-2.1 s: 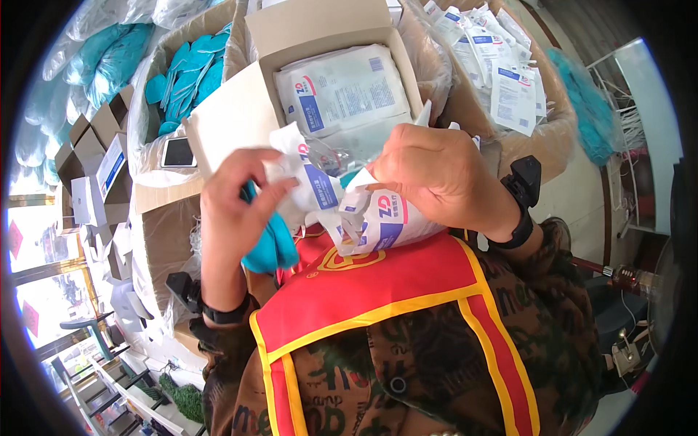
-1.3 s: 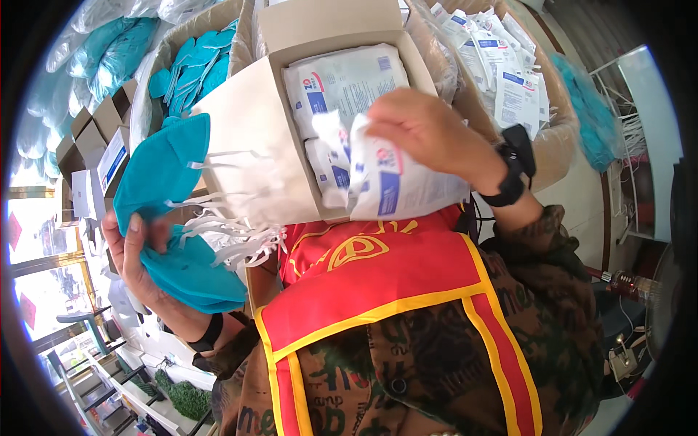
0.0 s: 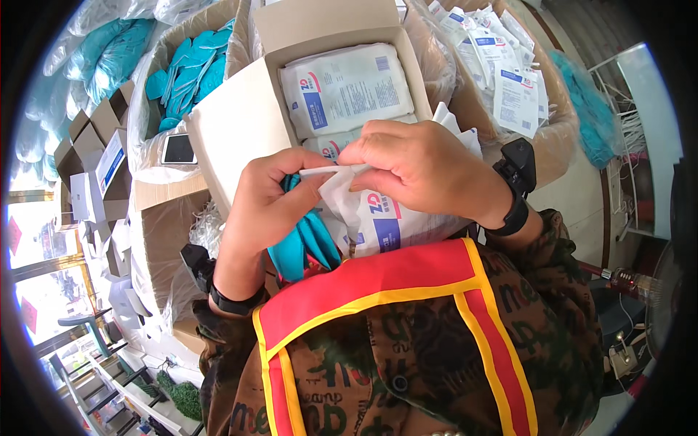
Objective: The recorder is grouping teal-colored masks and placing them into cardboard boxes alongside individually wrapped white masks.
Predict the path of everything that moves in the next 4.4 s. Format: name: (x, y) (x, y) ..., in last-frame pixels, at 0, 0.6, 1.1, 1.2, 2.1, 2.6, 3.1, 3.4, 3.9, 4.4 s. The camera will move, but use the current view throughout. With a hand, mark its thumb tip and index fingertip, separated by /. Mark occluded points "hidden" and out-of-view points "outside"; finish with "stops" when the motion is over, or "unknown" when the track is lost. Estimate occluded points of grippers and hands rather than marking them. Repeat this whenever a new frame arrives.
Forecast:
stack of teal masks with white ear loops: (302, 242) (289, 204) (299, 252) (306, 251) (271, 164) (312, 158) (301, 176) (301, 181) (350, 213) (321, 189)
bunch of white mask wrappers: (387, 213) (404, 181) (389, 220) (388, 219) (533, 58) (486, 44) stops
left hand: (318, 179)/(327, 169) (280, 119)/(281, 137) (312, 196)/(322, 164) (326, 210)/(341, 176) (224, 163)/(222, 158) (274, 142)/(274, 135) (225, 105)/(262, 110) (239, 101)/(269, 120) (314, 186)/(311, 168) (275, 167)/(288, 143)
right hand: (365, 181)/(352, 159) (377, 233)/(385, 230) (392, 190)/(401, 183) (389, 189)/(394, 186) (564, 42)/(558, 39) (522, 33)/(511, 26) (334, 160)/(317, 131) (319, 215)/(285, 137) (380, 216)/(358, 158) (351, 199)/(328, 140)

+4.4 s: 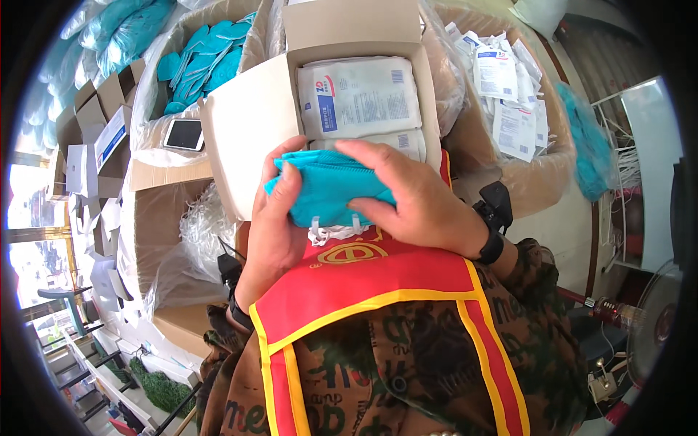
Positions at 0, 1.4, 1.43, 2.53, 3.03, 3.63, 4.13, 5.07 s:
stack of teal masks with white ear loops: (329, 190) (238, 63) (234, 66) (199, 72) (239, 222) (370, 233) stops
left hand: (288, 162)/(301, 141) (241, 110)/(278, 113) (210, 104)/(268, 115) (164, 125)/(216, 81) (300, 234)/(329, 212) (316, 226)/(337, 195) (315, 237)/(334, 201) (321, 237)/(336, 201)
right hand: (357, 204)/(345, 142) (367, 157)/(359, 146) (375, 156)/(370, 151) (391, 177)/(381, 173) (406, 184)/(400, 175) (378, 175)/(373, 166) (397, 183)/(383, 161) (398, 188)/(403, 182)

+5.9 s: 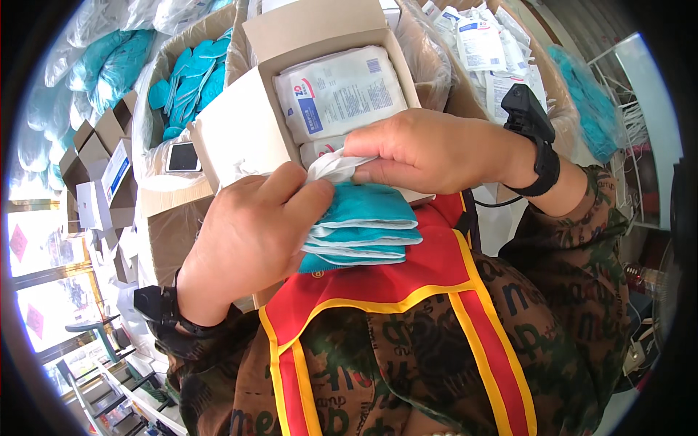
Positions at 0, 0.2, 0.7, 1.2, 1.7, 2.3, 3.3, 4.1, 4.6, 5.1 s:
stack of teal masks with white ear loops: (358, 223) (336, 214) (287, 231) (239, 212) (325, 251) (340, 257) (346, 263) (276, 222) (124, 229) (130, 223)
left hand: (307, 231)/(316, 194) (289, 221)/(305, 173) (270, 233)/(254, 201) (207, 221)/(210, 191) (289, 253)/(314, 225) (304, 251)/(337, 233) (310, 258)/(333, 243) (219, 223)/(205, 200) (139, 215)/(139, 185) (138, 179)/(154, 137)
right hand: (364, 180)/(356, 171) (382, 184)/(390, 165) (476, 229)/(494, 213) (542, 145)/(543, 156) (375, 118)/(364, 136) (347, 202)/(357, 194) (389, 247)/(398, 249) (509, 251)/(516, 245) (422, 148)/(427, 177) (306, 134)/(294, 155)

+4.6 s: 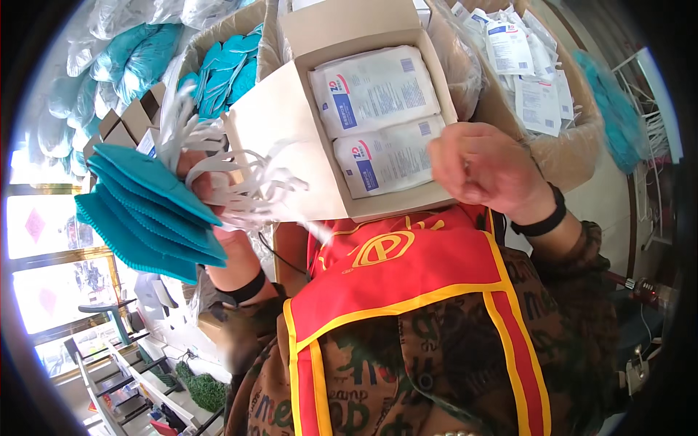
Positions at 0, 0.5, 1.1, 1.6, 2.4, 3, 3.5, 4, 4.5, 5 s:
stack of teal masks with white ear loops: (153, 213) (163, 205) (170, 144) (176, 139) (201, 131) (172, 145) (183, 145) (189, 142) (187, 132) (220, 165)
left hand: (169, 200)/(171, 170) (175, 162)/(193, 122) (185, 154)/(219, 112) (199, 159)/(228, 110) (226, 157)/(249, 111) (202, 155)/(231, 112) (226, 158)/(262, 96) (232, 168)/(248, 118) (199, 159)/(219, 116) (216, 206)/(229, 136)
right hand: (457, 148)/(461, 176) (344, 128)/(330, 148) (336, 199)/(339, 216) (347, 191)/(342, 197) (334, 199)/(324, 207) (336, 174)/(337, 185) (332, 186)/(318, 188) (329, 189)/(320, 188) (367, 204)/(366, 224) (377, 199)/(387, 219)

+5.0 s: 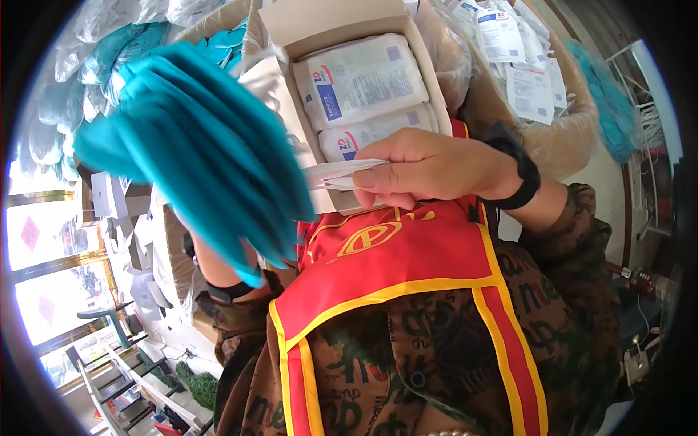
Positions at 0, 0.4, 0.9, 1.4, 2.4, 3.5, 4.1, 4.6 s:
stack of teal masks with white ear loops: (202, 158) (346, 229) (315, 221) (204, 160) (140, 107) (147, 133) (159, 116) (211, 97)
left hand: (198, 199)/(211, 130) (300, 224)/(304, 183) (291, 224)/(274, 192) (189, 168)/(183, 149) (162, 119)/(184, 67) (193, 144)/(200, 90) (192, 150)/(194, 98) (242, 127)/(243, 89)
right hand: (361, 188)/(373, 209) (420, 208)/(437, 216) (498, 248)/(519, 251) (482, 186)/(476, 216) (310, 155)/(327, 211) (334, 181)/(312, 172) (353, 201)/(322, 188) (335, 203)/(324, 204)

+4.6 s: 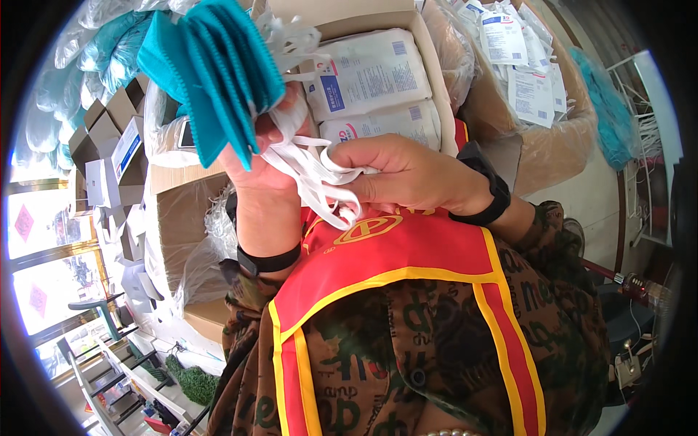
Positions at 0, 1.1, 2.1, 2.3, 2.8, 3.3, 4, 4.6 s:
stack of teal masks with white ear loops: (213, 78) (254, 80) (211, 93) (208, 86) (155, 103) (362, 224) (303, 186) (190, 175)
left hand: (244, 112)/(246, 73) (243, 97)/(259, 71) (206, 115)/(229, 91) (225, 151)/(235, 101) (164, 116)/(192, 68) (308, 215)/(322, 167) (262, 189)/(244, 173) (174, 191)/(168, 172)
right hand: (339, 195)/(326, 197) (322, 210)/(320, 218) (376, 232)/(358, 238) (376, 215)/(362, 226) (385, 198)/(387, 216) (418, 171)/(411, 179) (504, 248)/(515, 245) (583, 222)/(584, 233)

